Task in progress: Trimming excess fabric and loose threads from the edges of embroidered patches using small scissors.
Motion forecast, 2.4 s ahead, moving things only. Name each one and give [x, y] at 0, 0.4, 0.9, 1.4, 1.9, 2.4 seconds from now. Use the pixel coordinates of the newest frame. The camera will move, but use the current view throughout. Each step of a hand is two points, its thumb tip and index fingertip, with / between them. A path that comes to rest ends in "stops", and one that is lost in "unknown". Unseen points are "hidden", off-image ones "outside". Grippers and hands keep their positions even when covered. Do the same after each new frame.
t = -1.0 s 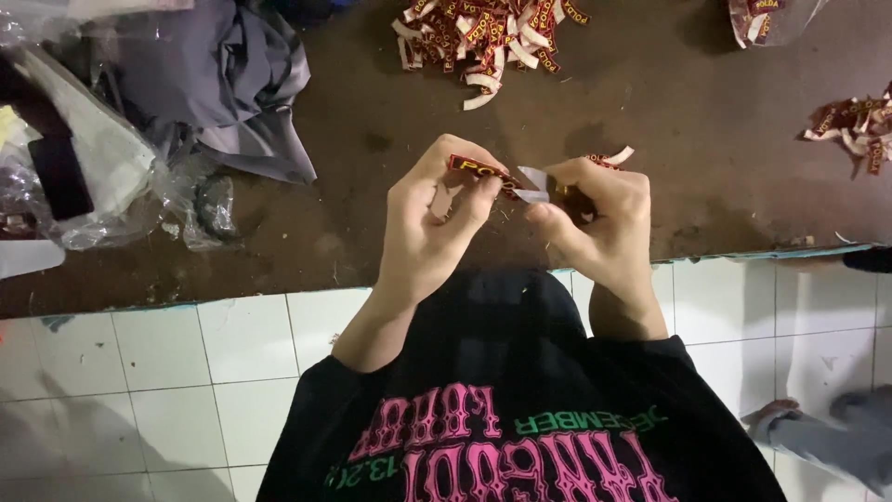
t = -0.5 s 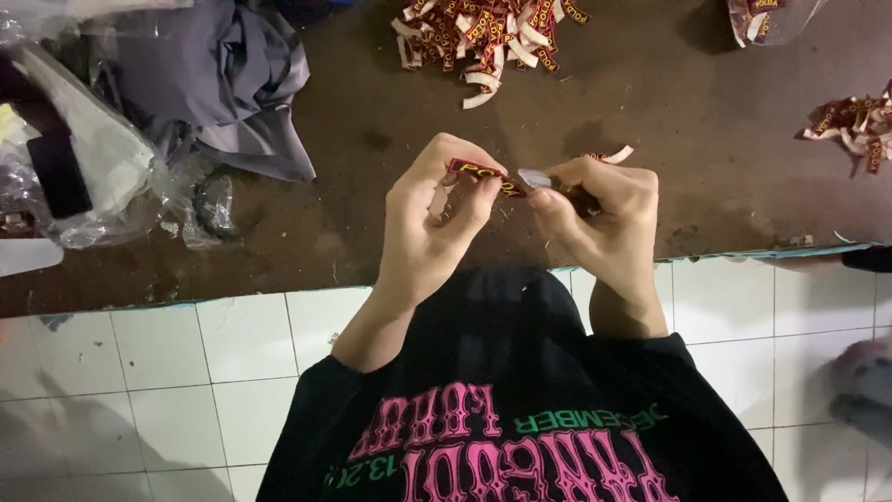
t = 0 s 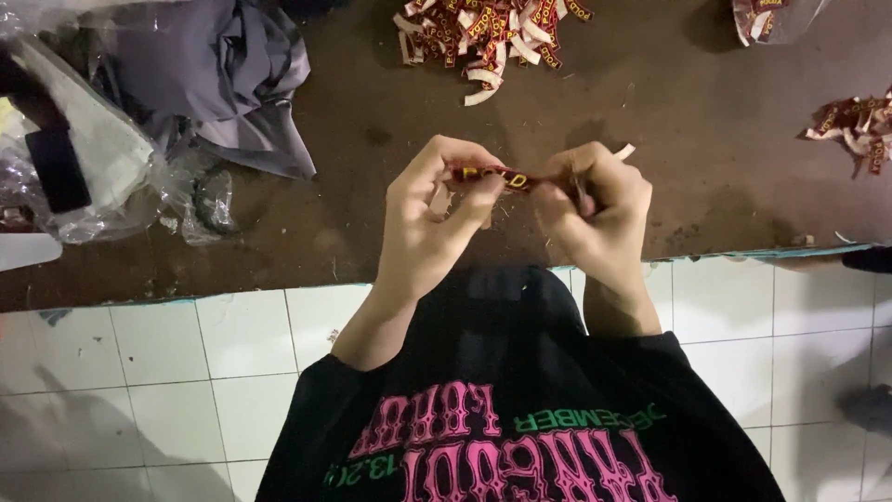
red embroidered POLDA patch: [498, 177] [514, 166] [510, 147] stops
small thread snips: [576, 187] [602, 166] [527, 190] [527, 191] [526, 190] [521, 200]
left hand: [499, 180]/[503, 166] [475, 166]/[491, 155] [473, 164]/[482, 154] [469, 167]/[478, 159] [472, 167]/[481, 161] [475, 169]/[486, 164]
right hand: [537, 188]/[547, 184] [576, 162]/[604, 132] [502, 204]/[534, 175] [495, 203]/[529, 175] [497, 198]/[528, 169] [493, 206]/[507, 184]

